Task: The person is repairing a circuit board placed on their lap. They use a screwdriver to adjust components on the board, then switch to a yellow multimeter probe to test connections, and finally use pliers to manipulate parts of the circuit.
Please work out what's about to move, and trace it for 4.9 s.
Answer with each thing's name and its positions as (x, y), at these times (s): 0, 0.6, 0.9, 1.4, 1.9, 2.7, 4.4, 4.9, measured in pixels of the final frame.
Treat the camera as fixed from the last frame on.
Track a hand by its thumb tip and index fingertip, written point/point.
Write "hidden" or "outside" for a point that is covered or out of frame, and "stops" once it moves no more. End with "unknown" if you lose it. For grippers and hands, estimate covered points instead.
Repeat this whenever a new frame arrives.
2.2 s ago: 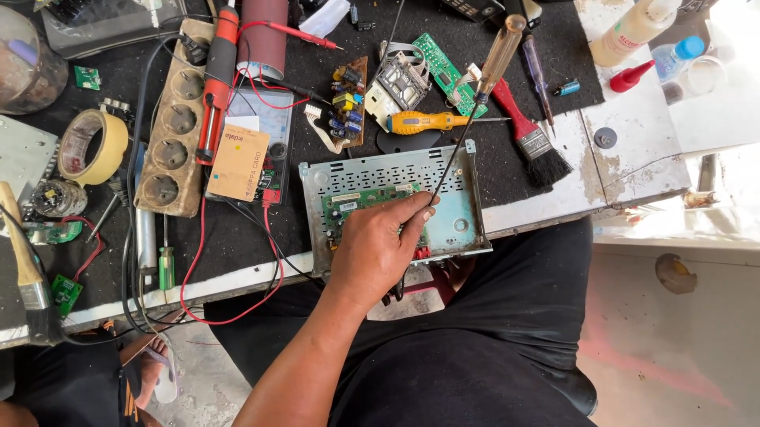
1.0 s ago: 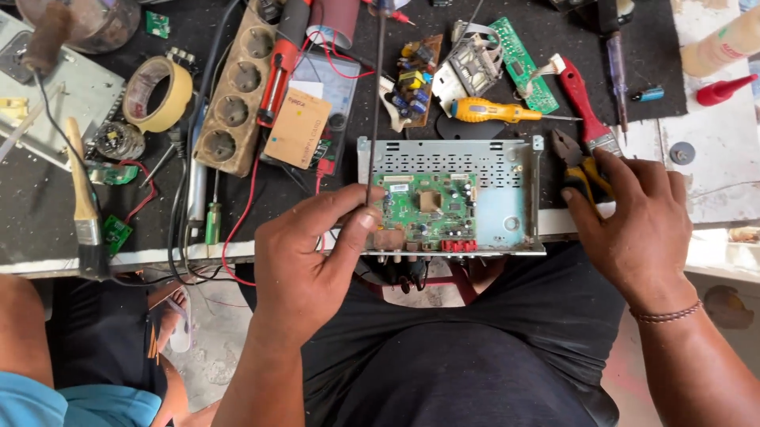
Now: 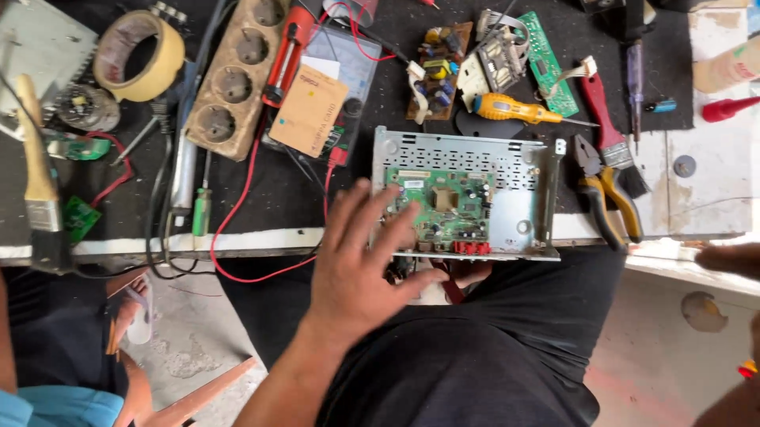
long screwdriver with clear amber handle: (632, 231) (653, 227) (657, 227) (676, 248) (683, 223) (684, 245) (668, 241) (607, 235)

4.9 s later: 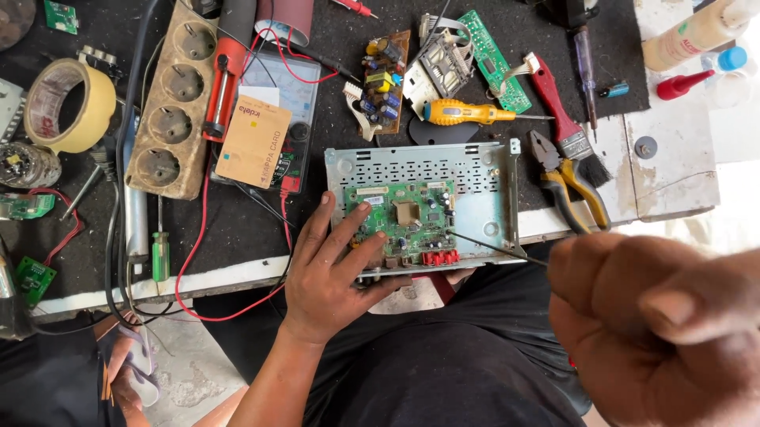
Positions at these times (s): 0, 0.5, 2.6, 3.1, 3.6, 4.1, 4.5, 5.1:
long screwdriver with clear amber handle: (534, 261) (521, 242) (572, 305) (451, 231) (543, 260) (522, 275) (507, 292) (565, 242)
left hand: (409, 280)/(386, 234) (408, 281)/(387, 232) (533, 271)/(576, 270) (533, 268)/(576, 267) (537, 256)/(555, 236) (408, 295)/(382, 233) (403, 280)/(379, 228) (405, 281)/(380, 230)
right hand: (593, 291)/(660, 313) (631, 340)/(679, 331) unknown

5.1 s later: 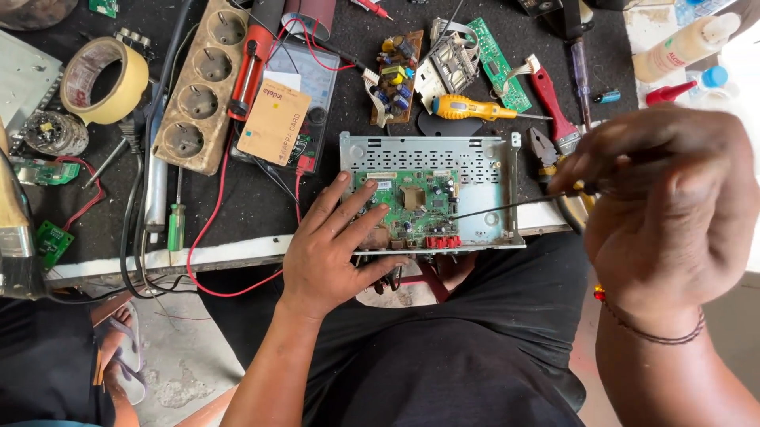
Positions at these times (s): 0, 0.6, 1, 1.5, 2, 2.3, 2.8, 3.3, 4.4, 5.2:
long screwdriver with clear amber handle: (558, 196) (619, 212) (604, 228) (605, 223) (648, 234) (586, 238) (666, 207) outside (608, 126) (608, 126)
yellow screwdriver with blue cap: (486, 110) (486, 110) (486, 110) (486, 110) (486, 110) (486, 110) (486, 110) (486, 110) (486, 110) (521, 71)
right hand: (674, 161)/(623, 146) (713, 210)/(676, 223) (677, 232)/(656, 235) (670, 220)/(631, 232) (633, 251)/(743, 205) (643, 286)/(641, 265) (735, 224)/(698, 230) outside/(758, 173) (616, 160)/(627, 145) (509, 95)/(518, 61)

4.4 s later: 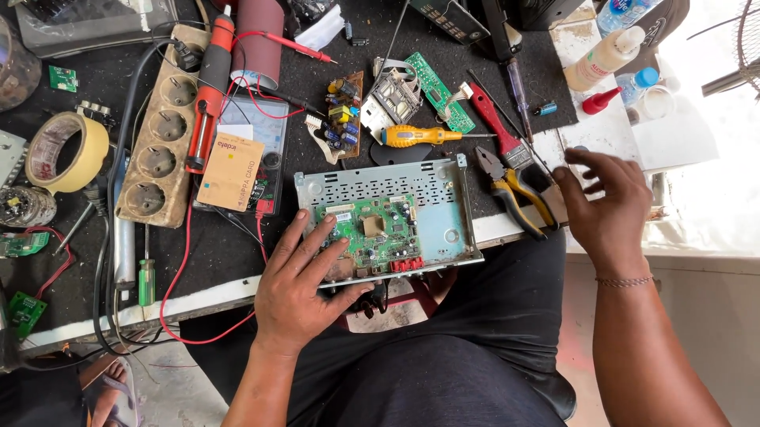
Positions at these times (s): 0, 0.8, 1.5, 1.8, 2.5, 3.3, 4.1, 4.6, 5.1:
yellow screwdriver with blue cap: (432, 136) (449, 104) (461, 192) (464, 193) (462, 197) (462, 195) (465, 195) (457, 211) (445, 219)
left hand: (371, 284)/(346, 241) (371, 282)/(346, 240) (372, 281)/(345, 240) (372, 280)/(346, 240) (370, 280)/(347, 242) (371, 280)/(346, 241) (370, 280)/(346, 241) (385, 286)/(351, 241) (427, 241)/(434, 198)
right hand: (557, 170)/(565, 156) (441, 126)/(443, 96) (445, 209)/(473, 179) (447, 211)/(475, 182) (445, 216)/(472, 184) (446, 214)/(472, 185) (450, 215)/(477, 188) (441, 233)/(466, 199) (432, 239)/(449, 207)

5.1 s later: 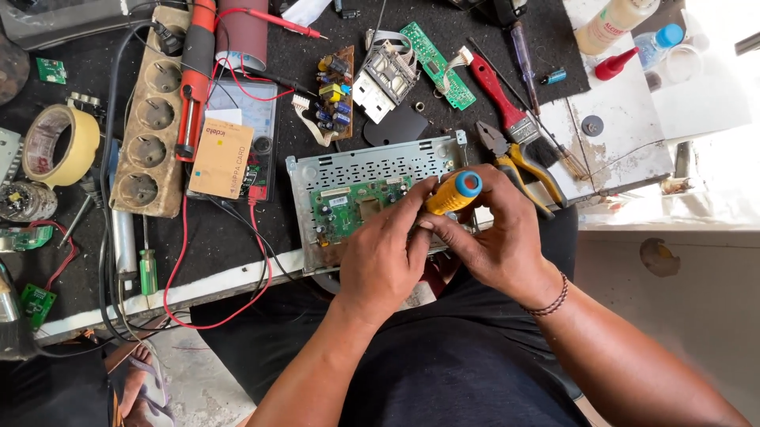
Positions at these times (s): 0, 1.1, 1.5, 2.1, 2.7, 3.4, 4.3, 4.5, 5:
yellow screwdriver with blue cap: (442, 202) (430, 201) (437, 198) (433, 191) (433, 186) (427, 182) (431, 181) (432, 182) (415, 180)
pliers with yellow and black handles: (515, 165) (545, 150) (593, 132) (574, 131) (565, 122) (574, 78) (605, 57) (612, 53) (602, 105)
left hand: (425, 224)/(429, 180) (430, 220)/(421, 183) (434, 217)/(427, 181) (431, 213)/(422, 178) (435, 211)/(423, 174) (432, 210)/(420, 173) (432, 210)/(418, 173) (431, 210)/(418, 172) (424, 207)/(406, 170)
right hand: (426, 223)/(443, 189) (555, 179)/(553, 147) (554, 182)/(583, 93) (548, 194)/(566, 75) (551, 183)/(547, 95) (557, 161)/(556, 70) (637, 109)/(600, 76) (569, 131)/(577, 41) (591, 142)/(561, 105)

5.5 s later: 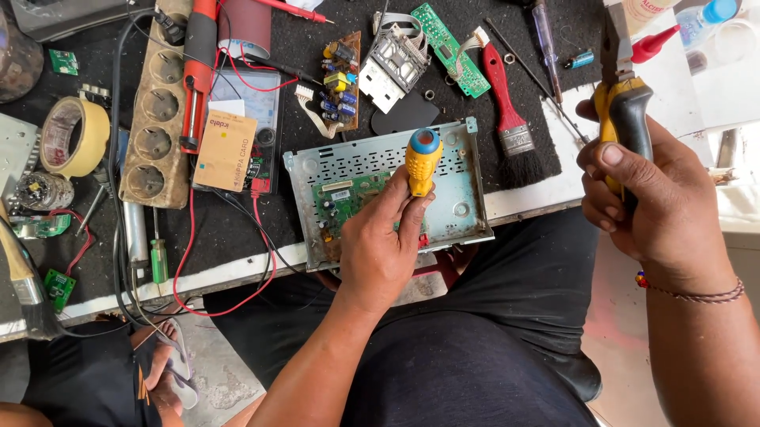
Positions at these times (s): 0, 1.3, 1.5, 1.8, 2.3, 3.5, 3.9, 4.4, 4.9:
yellow screwdriver with blue cap: (420, 179) (429, 165) (429, 161) (425, 161) (413, 166) (413, 169) (416, 170) (428, 172) (426, 167)
pliers with yellow and black handles: (621, 107) (580, 17) (503, 103) (553, 72) (666, 1) (623, 18) (619, 22) (516, 97) outside
right hand: (602, 150)/(580, 112) (559, 102)/(541, 3) (535, 149)/(492, 49) (537, 138)/(516, 100) (603, 26)/(627, 37) (592, 78)/(571, 41) (589, 86)/(570, 47) (527, 165)/(533, 111) (572, 88)/(565, 32)

